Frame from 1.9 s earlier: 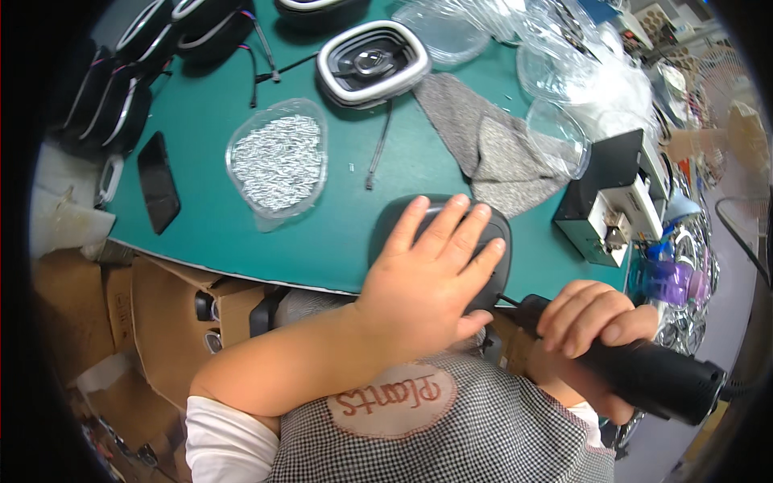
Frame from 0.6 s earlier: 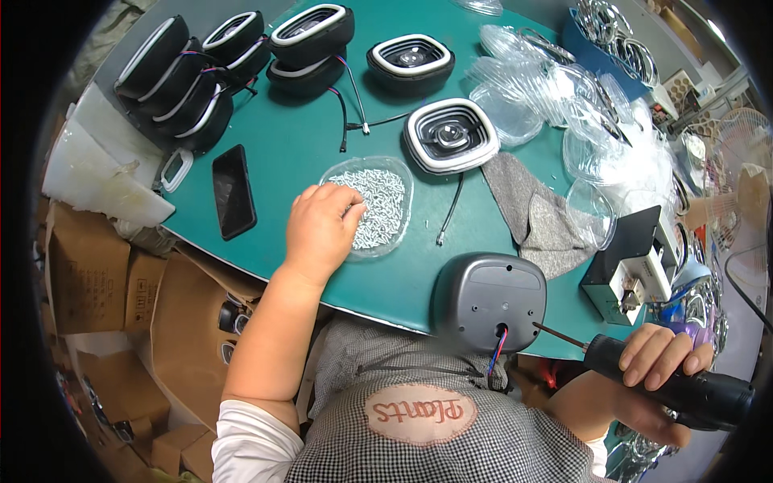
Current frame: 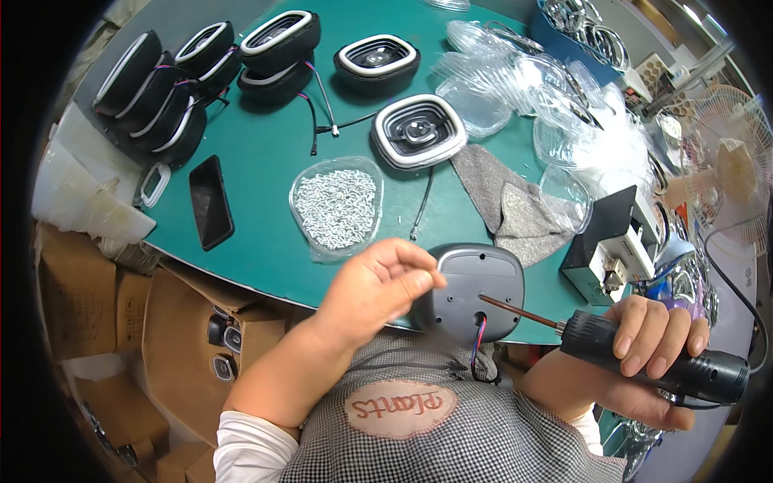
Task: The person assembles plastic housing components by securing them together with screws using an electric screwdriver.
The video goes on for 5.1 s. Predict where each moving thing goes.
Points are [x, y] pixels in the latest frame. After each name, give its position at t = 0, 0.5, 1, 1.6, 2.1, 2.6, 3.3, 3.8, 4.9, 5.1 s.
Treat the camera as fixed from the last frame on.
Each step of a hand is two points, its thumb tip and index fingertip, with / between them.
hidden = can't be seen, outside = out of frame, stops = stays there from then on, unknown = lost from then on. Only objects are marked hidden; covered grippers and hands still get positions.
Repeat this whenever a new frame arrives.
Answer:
black lamp housing with clear front: [471, 293] [471, 293] [471, 293] [476, 303] [474, 307] [475, 303] [474, 302] [476, 305] [508, 275] [495, 289]
black electric screwdriver: [646, 356] [643, 355] [652, 342] [640, 340] [622, 322] [619, 285] [621, 270] [648, 263] [530, 200] [530, 200]
small silver screw: [438, 262] [459, 301] [481, 317] [511, 270] hidden hidden hidden hidden hidden hidden
left hand: [427, 275]/[431, 264] [447, 284]/[463, 307] [481, 317]/[475, 316] [470, 299]/[464, 250] [475, 302]/[468, 251] [474, 297]/[467, 248] [476, 294]/[467, 246] [471, 297]/[463, 251] [488, 359]/[496, 271] [474, 288]/[454, 201]
right hand: [686, 426]/[700, 338] [678, 422]/[693, 338] [699, 394]/[701, 324] [643, 433]/[669, 320] [577, 407]/[589, 289] [579, 370]/[564, 265] [577, 341]/[560, 254] [667, 348]/[633, 225] [578, 304]/[494, 250] [573, 286]/[489, 243]

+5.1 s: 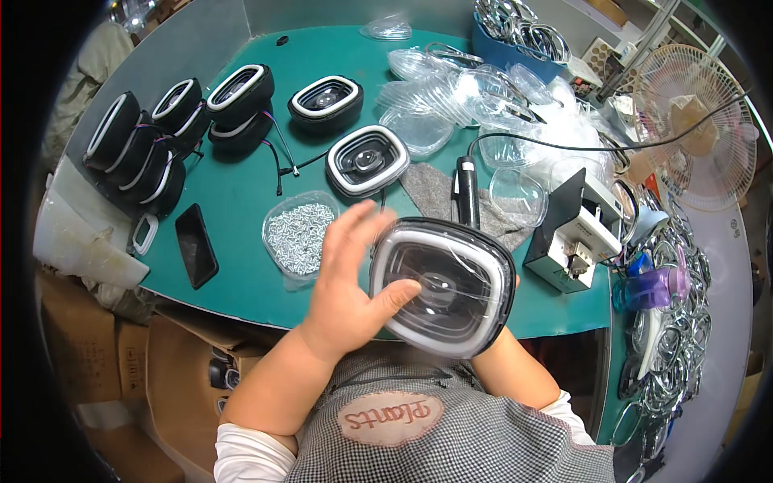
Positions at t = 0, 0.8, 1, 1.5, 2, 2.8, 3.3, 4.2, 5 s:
black lamp housing with clear front: [442, 287] [416, 285] [411, 282] stops
chrome trim ring: hidden [495, 96] [495, 96] [502, 94] [512, 107] [410, 315] [430, 336] [419, 307] [453, 307]
clear plastic lens cover: hidden hidden hidden [488, 97] [494, 112] [468, 186] stops
left hand: [417, 288]/[383, 214] [400, 279]/[386, 244] [394, 275]/[377, 243] [399, 276]/[380, 248] [398, 289]/[362, 251] [372, 309]/[355, 276] [388, 349]/[367, 314] [355, 314]/[353, 303] [423, 341]/[408, 309]
right hand: [523, 274]/[437, 249] [447, 285]/[446, 252] [452, 297]/[465, 252] [517, 118]/[524, 105] [530, 153]/[526, 147] [473, 349]/[468, 337] [475, 350]/[485, 322] [466, 337]/[474, 323] [494, 305]/[491, 294]

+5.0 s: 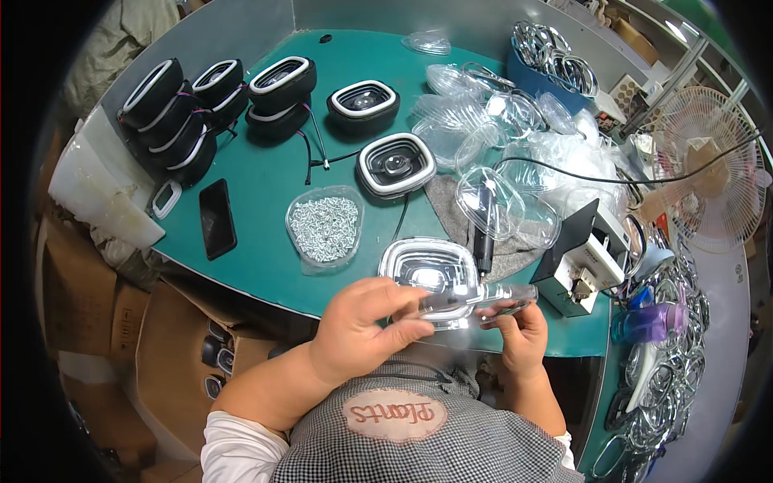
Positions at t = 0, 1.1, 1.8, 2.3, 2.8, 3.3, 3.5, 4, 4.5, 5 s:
black lamp housing with clear front: [429, 275] [429, 275] [429, 275] [427, 283] [430, 302] [437, 304] [437, 305] [440, 301] [434, 305] [436, 307]
chrome trim ring: [465, 304] [432, 278] [415, 298] [429, 282] [432, 303] [439, 310] [437, 309] [439, 302] [434, 306] [434, 307]
left hand: [432, 333]/[423, 302] [362, 231]/[386, 241] [348, 259]/[366, 267] [386, 262]/[375, 250] [386, 291]/[381, 262] [400, 312]/[391, 267] [396, 308]/[397, 269] [409, 307]/[404, 268] [399, 309]/[397, 278] [411, 318]/[401, 280]
right hand: [501, 315]/[499, 305] [510, 288]/[490, 288] [464, 321]/[451, 299] [468, 265]/[472, 254] [471, 296]/[477, 273] [489, 320]/[485, 282] [487, 319]/[482, 282] [494, 319]/[490, 275] [487, 313]/[479, 281] [486, 318]/[479, 285]

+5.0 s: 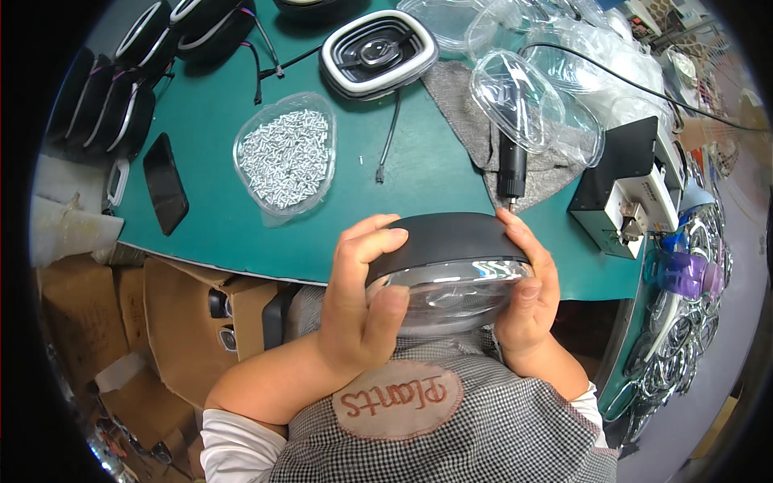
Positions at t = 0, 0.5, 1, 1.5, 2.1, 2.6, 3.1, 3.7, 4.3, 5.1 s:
black lamp housing with clear front: [449, 272] [452, 279] [453, 277] [468, 273] [461, 264] [460, 276] [448, 270] [431, 288] [432, 292] [427, 276]
chrome trim ring: [449, 292] [448, 308] [450, 305] [462, 308] [456, 294] [457, 315] [447, 308] [433, 336] [443, 335] [437, 318]
left hand: [413, 297]/[394, 232] [410, 333]/[385, 239] [404, 332]/[385, 237] [456, 325]/[427, 216] [421, 323]/[402, 196] [463, 339]/[459, 248] [439, 343]/[437, 218] [447, 357]/[444, 248] [441, 357]/[452, 269] [438, 336]/[447, 257]
right hand: [522, 285]/[509, 227] [512, 307]/[501, 225] [511, 305]/[498, 224] [462, 323]/[506, 214] [473, 341]/[503, 216] [455, 340]/[478, 243] [466, 346]/[488, 228] [433, 364]/[438, 260] [431, 359]/[460, 253] [426, 339]/[459, 225]

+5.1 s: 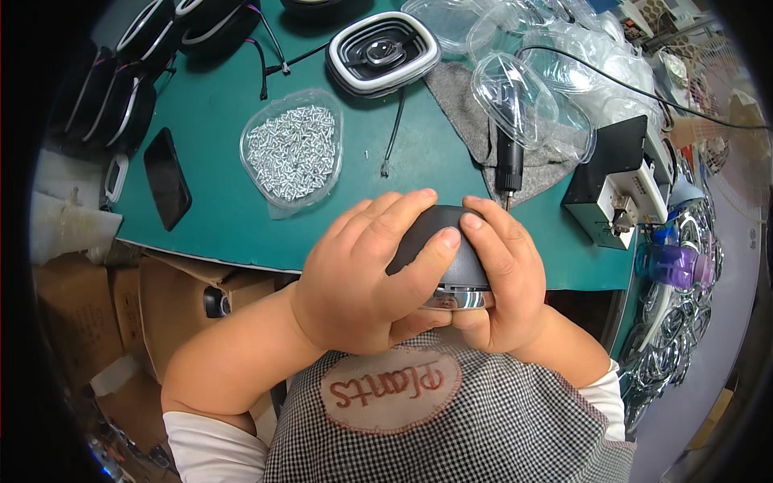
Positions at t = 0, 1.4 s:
black lamp housing with clear front: [440, 260] [454, 314]
chrome trim ring: [449, 299] [453, 337]
left hand: [450, 317]/[458, 240] [460, 356]/[443, 265]
right hand: [438, 321]/[468, 213] [456, 357]/[473, 269]

